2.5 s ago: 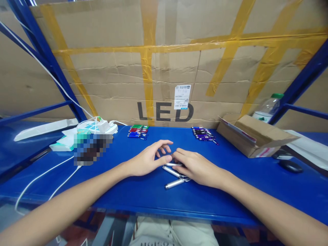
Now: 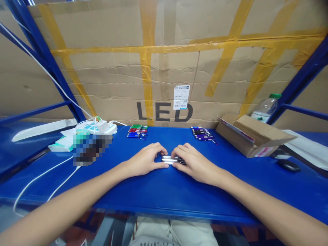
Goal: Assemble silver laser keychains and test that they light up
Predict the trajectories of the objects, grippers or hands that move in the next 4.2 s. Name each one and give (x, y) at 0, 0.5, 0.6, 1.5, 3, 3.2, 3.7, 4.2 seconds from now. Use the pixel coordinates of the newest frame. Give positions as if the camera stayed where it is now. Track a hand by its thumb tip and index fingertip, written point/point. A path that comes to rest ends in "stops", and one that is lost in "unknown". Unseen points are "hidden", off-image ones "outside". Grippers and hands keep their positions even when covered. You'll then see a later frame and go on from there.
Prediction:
silver laser keychain: (169, 157) (178, 149) (183, 146) hidden hidden hidden hidden hidden
silver laser keychain: (170, 160) (178, 151) (183, 148) hidden hidden hidden hidden hidden
silver laser keychain: (170, 163) (178, 153) (183, 150) hidden hidden hidden hidden hidden
bunch of blue laser keychains: (135, 135) (135, 135) (135, 135) (135, 135) (135, 135) (139, 136) (139, 136) (154, 144)
left hand: (168, 165)/(167, 156) (166, 156)/(163, 152) (166, 156)/(163, 152) (165, 156)/(163, 152) (130, 137)/(134, 134) (130, 137)/(135, 134) (130, 139)/(135, 135) (153, 147)/(153, 142)
right hand: (173, 162)/(173, 162) (182, 153)/(183, 153) (186, 150)/(187, 150) (213, 141)/(205, 140) (191, 149)/(189, 148) stops

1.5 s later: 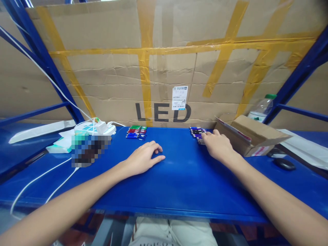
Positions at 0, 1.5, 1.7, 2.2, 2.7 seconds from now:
bunch of blue laser keychains: (133, 136) (133, 136) (137, 137) (137, 137) (153, 145)
left hand: (164, 156)/(162, 153) (129, 137)/(133, 135) (129, 138)/(134, 135) (129, 139)/(134, 136) (152, 147)/(152, 143)
right hand: (211, 141)/(203, 140) (189, 149)/(187, 148) stops

